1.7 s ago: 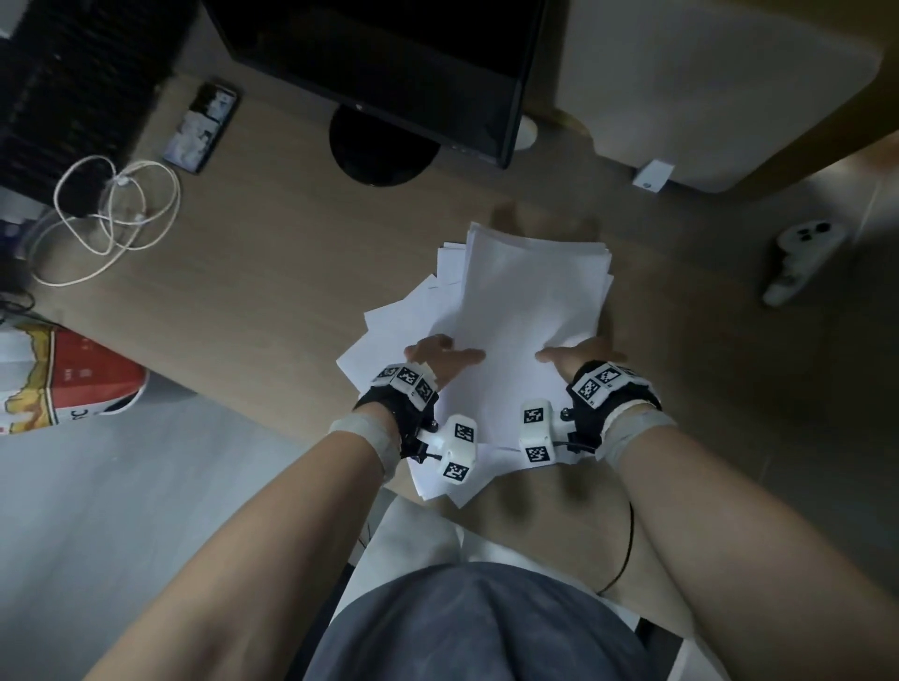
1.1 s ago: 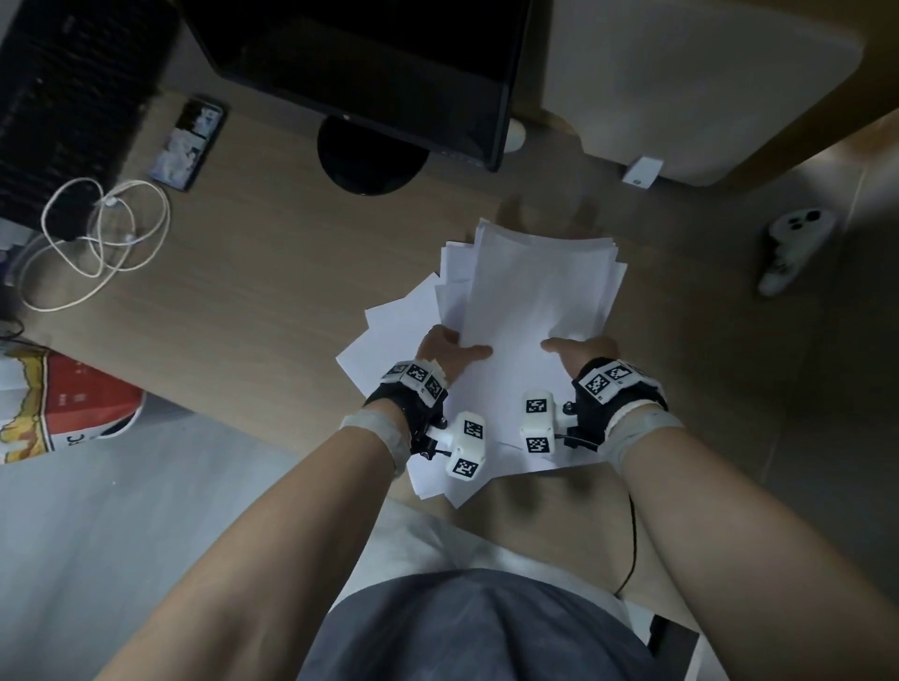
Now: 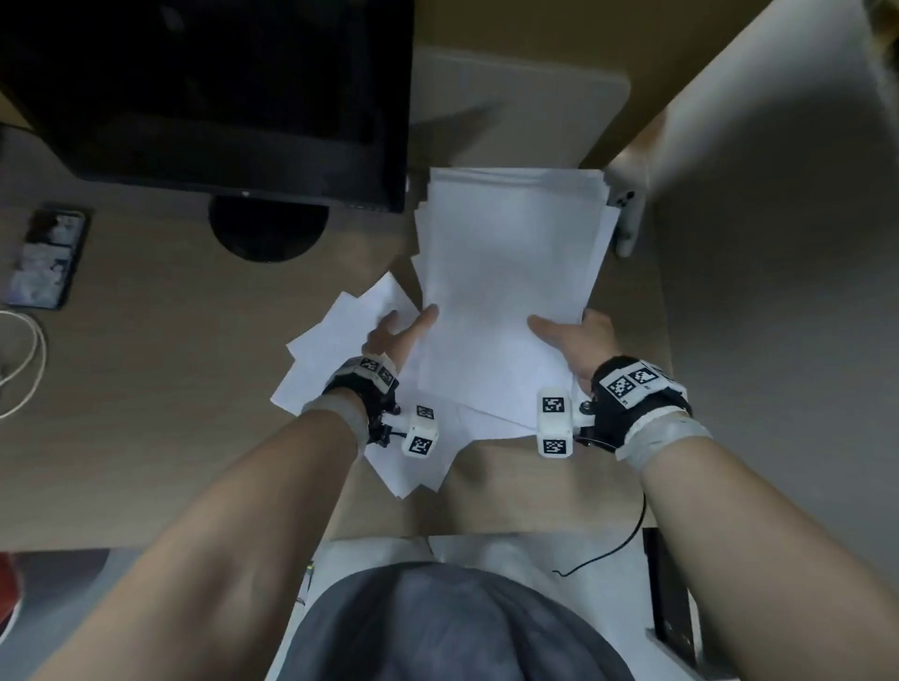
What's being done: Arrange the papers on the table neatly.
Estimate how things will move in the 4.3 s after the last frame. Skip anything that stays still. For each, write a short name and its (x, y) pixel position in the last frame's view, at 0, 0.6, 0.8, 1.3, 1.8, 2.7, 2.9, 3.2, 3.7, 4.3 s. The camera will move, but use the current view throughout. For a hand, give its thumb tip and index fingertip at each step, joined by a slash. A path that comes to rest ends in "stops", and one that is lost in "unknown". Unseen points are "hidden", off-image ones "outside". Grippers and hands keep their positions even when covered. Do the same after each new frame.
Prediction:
thick stack of white paper: (503, 298) (616, 233) (629, 243) (545, 287) (527, 327) (521, 277) (520, 291) (529, 313) (530, 297) (526, 295)
left hand: (436, 303)/(396, 312) (558, 289)/(524, 262) (571, 268)/(530, 236) (498, 279)/(475, 247) (508, 341)/(454, 297) (479, 280)/(460, 266) (477, 299)/(461, 281) (500, 294)/(471, 277) (471, 217)/(420, 232) (470, 203)/(426, 231)
right hand: (527, 321)/(541, 315) (642, 307)/(645, 286) (658, 312)/(666, 292) (577, 331)/(585, 321) (569, 350)/(586, 312) (560, 291)/(573, 272) (562, 302)/(576, 277) (583, 269)/(582, 264) (619, 229)/(596, 233) (613, 232)/(612, 239)

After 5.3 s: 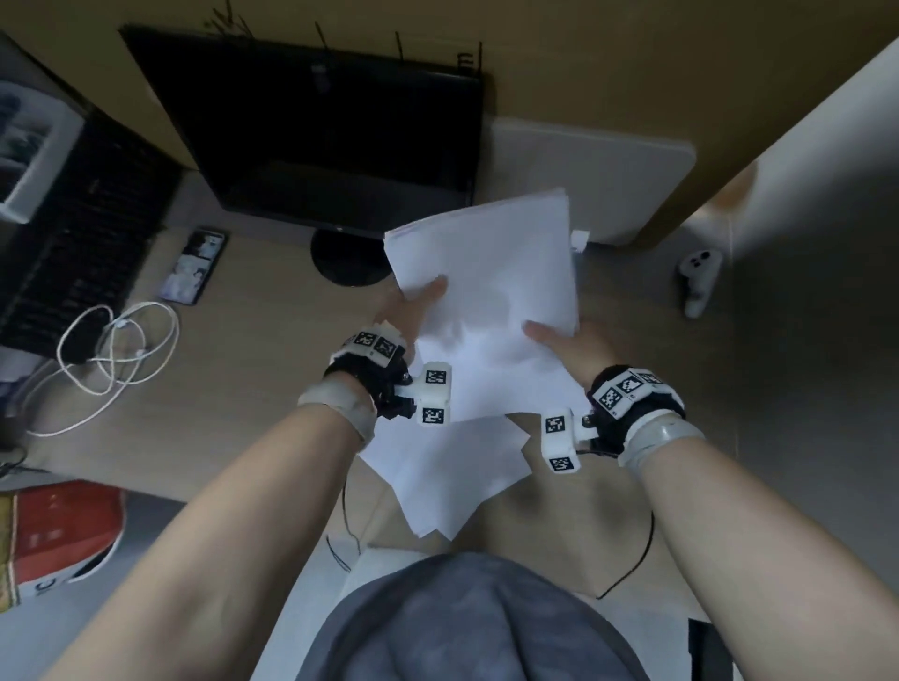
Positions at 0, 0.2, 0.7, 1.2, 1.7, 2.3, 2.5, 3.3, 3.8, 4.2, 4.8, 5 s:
thick stack of white paper: (489, 309) (440, 347) (404, 439) (402, 428) (426, 420) (463, 381) (480, 327) (491, 345) (489, 354) (489, 311) (466, 326) (440, 332)
thin bunch of white paper sheets: (447, 456) (447, 456) (431, 383) (442, 373) (471, 367) (469, 371) hidden hidden hidden hidden hidden hidden
left hand: (448, 274)/(439, 278) (407, 327)/(401, 338) (392, 444)/(384, 460) (378, 432)/(369, 441) (401, 427)/(386, 427) (418, 392)/(406, 379) (428, 355)/(423, 341) (418, 281)/(386, 304) (459, 354)/(432, 345) (421, 327)/(423, 307) (401, 340)/(401, 334) (388, 336)/(379, 328)
right hand: (526, 322)/(536, 324) (483, 345)/(501, 351) (436, 429)/(451, 415) (437, 420)/(463, 409) (458, 415)/(484, 409) (503, 402)/(517, 379) (533, 358)/(533, 349) (551, 277)/(551, 287) (527, 364)/(535, 347) (543, 331)/(549, 316) (524, 343)/(531, 331) (491, 348)/(493, 340)

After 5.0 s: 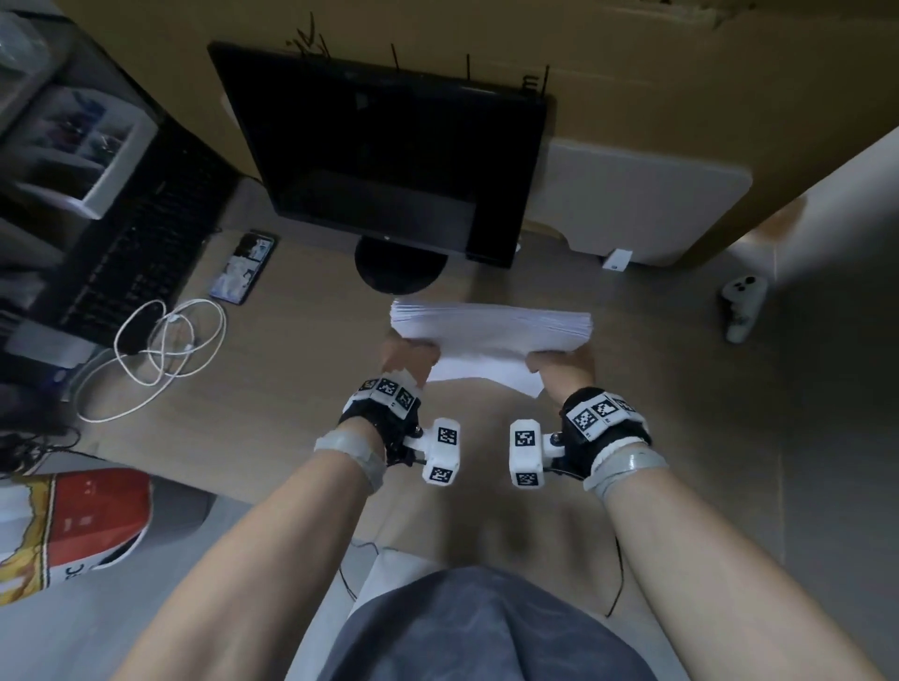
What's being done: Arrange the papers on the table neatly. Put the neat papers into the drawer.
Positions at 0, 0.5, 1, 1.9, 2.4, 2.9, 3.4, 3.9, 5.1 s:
thick stack of white paper: (487, 344) (506, 347) (570, 430) (593, 495) (606, 544) outside outside outside hidden
left hand: (434, 346)/(425, 338) (459, 338)/(450, 335) (541, 422)/(519, 419) (573, 488)/(531, 488) (586, 544)/(539, 525) outside outside outside outside/(757, 664)
right hand: (537, 363)/(541, 355) (544, 370)/(550, 362) (592, 441)/(603, 441) (627, 567)/(657, 570) (660, 603)/(678, 606) outside outside outside outside

